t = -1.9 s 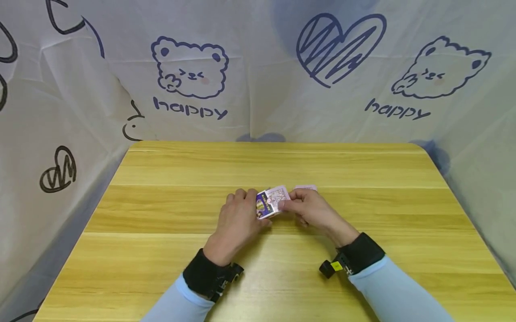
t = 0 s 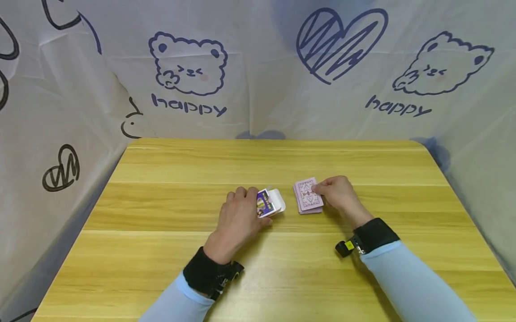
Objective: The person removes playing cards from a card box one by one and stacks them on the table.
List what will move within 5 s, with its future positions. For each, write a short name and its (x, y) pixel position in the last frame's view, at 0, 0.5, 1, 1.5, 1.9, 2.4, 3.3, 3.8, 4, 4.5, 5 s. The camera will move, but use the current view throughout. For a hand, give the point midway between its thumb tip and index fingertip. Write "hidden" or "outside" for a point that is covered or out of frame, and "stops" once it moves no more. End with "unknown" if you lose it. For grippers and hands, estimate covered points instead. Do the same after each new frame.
pink-backed playing card: hidden hidden hidden hidden hidden hidden hidden (281, 203) (280, 198) (280, 193) (294, 179)
right hand: (311, 189) (311, 191) (312, 191) (312, 188) (296, 189) (277, 200) (277, 208) (281, 200) (282, 195) (275, 203) (291, 183)

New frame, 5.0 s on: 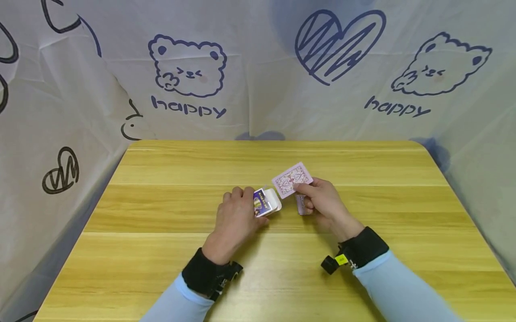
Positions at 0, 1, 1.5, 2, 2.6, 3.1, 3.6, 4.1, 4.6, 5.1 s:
purple and white card box: (263, 202) (264, 203) (265, 204) (265, 204) (265, 204) (267, 206) (270, 209) (272, 211) (272, 211) (268, 207)
pink-backed playing card: (293, 180) (311, 187) (308, 195) (309, 196) (309, 197) (308, 188) stops
left hand: (259, 207) (261, 207) (261, 208) (261, 208) (261, 207) (263, 210) (266, 212) (268, 214) (268, 214) (265, 210)
right hand: (291, 184) (313, 184) (310, 194) (312, 197) (313, 196) (301, 190) (278, 200) (277, 208) (278, 208) (287, 197)

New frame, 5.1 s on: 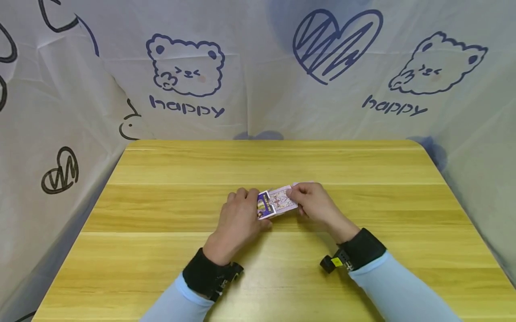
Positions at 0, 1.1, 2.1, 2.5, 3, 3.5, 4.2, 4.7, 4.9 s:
pink-backed playing card: (282, 199) (291, 183) (305, 194) (305, 195) (305, 196) (304, 189) stops
right hand: (285, 195) (293, 185) (309, 191) (311, 194) (311, 193) (306, 187) (274, 204) stops

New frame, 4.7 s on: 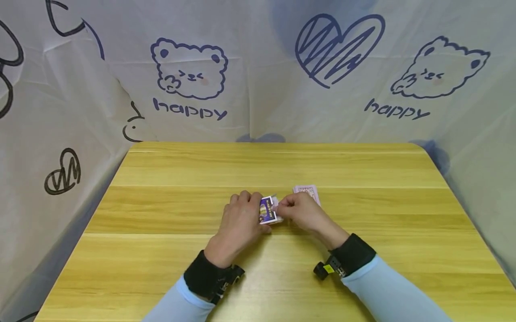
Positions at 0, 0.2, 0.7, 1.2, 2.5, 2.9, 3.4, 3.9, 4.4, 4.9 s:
pink-backed playing card: (277, 208) (277, 208) (278, 198) (280, 196) (311, 193) (308, 195) (308, 197) stops
right hand: (275, 211) (276, 207) (279, 202) (277, 205) (314, 188) (312, 190) (312, 193) stops

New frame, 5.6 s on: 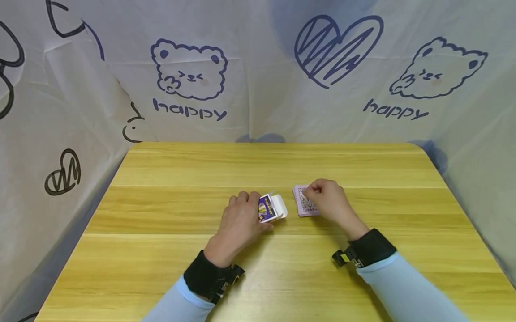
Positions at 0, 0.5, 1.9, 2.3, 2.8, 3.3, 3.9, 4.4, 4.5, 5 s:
pink-backed playing card: hidden hidden hidden (285, 209) (286, 194) (291, 191) (318, 185) (314, 190) (314, 189) (312, 198)
right hand: (302, 192) (283, 201) (277, 213) (279, 206) (281, 200) (285, 195) (316, 186) (312, 190) (312, 189) (311, 195)

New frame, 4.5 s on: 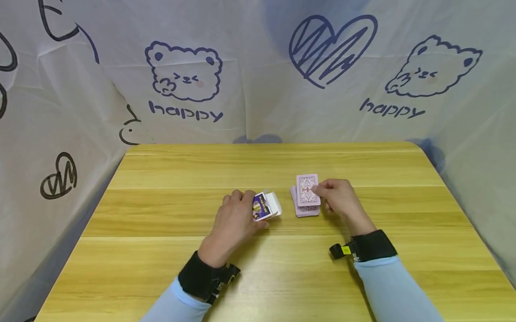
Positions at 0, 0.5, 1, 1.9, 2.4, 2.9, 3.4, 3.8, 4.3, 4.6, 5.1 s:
purple and white card box: (262, 207) (263, 208) (262, 207) (265, 210) (271, 213) (271, 213) (265, 208) stops
pink-backed playing card: (308, 190) (306, 199) stops
pink-backed playing card: hidden hidden hidden hidden hidden (282, 212) (282, 201) (282, 195) (297, 183) (312, 180) (308, 195)
left hand: (259, 208) (260, 210) (260, 209) (263, 213) (268, 216) (268, 215) (263, 210) (261, 208) stops
right hand: (310, 189) (308, 195) (310, 198) (278, 204) (279, 214) (280, 213) (288, 197) (278, 202) (297, 186) (313, 180) (311, 190)

